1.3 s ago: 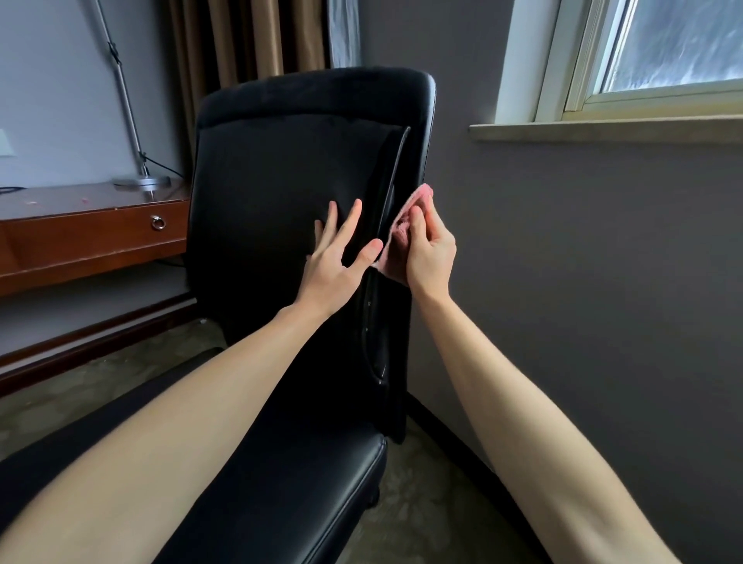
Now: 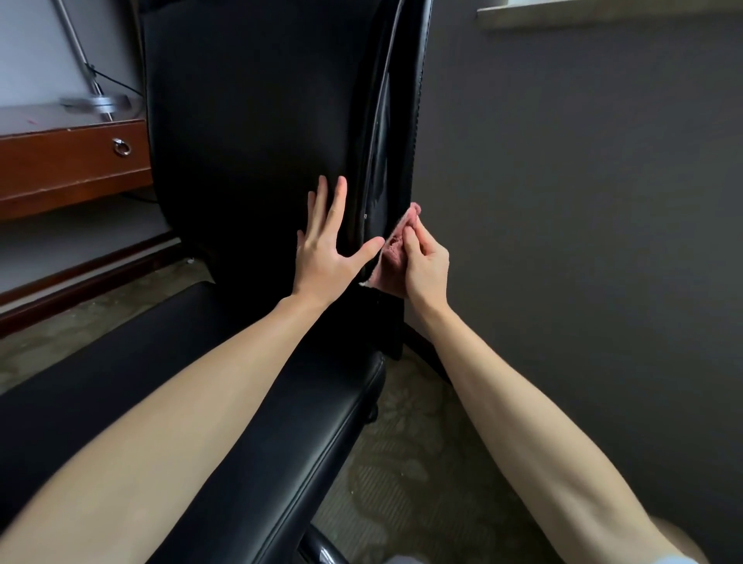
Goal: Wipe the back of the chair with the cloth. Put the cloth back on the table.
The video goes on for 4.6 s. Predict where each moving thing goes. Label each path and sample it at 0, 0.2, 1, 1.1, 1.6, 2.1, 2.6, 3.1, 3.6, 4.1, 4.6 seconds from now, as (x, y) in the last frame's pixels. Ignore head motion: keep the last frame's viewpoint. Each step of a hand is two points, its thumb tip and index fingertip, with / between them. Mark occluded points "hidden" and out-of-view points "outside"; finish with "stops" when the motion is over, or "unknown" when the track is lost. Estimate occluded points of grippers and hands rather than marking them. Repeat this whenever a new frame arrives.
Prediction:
pink cloth: (392, 256) (391, 304) (401, 317) (402, 313) (416, 287) (414, 121) outside outside outside outside outside
left hand: (380, 234)/(335, 176) (384, 235)/(337, 177) (381, 236)/(334, 177) (380, 236)/(335, 176) (375, 216)/(340, 175) (334, 47)/(295, 29) outside unknown
right hand: (408, 232)/(409, 215) (402, 280)/(401, 263) (404, 290)/(398, 280) (405, 284)/(400, 275) (411, 253)/(404, 249) (418, 76)/(409, 93) outside outside outside outside outside

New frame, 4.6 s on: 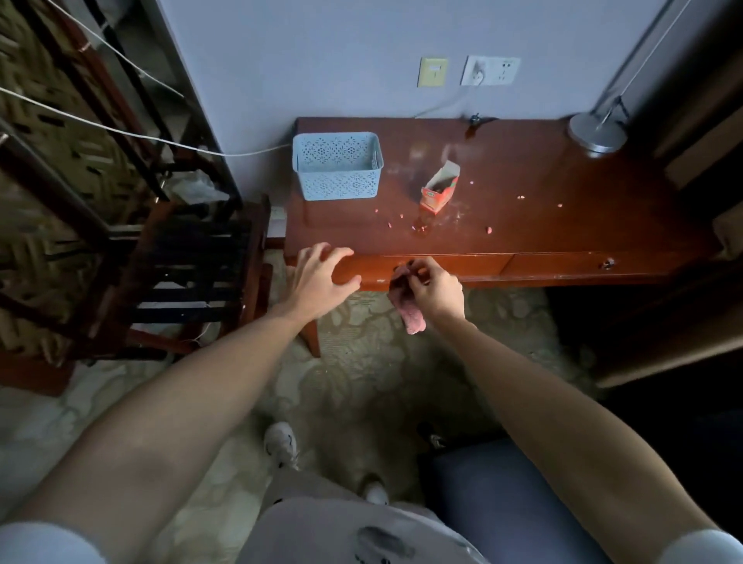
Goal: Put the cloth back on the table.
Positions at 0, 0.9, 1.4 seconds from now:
pink cloth: (405, 301) (307, 214) (331, 220)
left hand: (358, 277)/(350, 251) (292, 209)/(293, 195) (318, 199)/(320, 188)
right hand: (412, 278)/(411, 270) (324, 206)/(320, 197) (345, 204)/(349, 198)

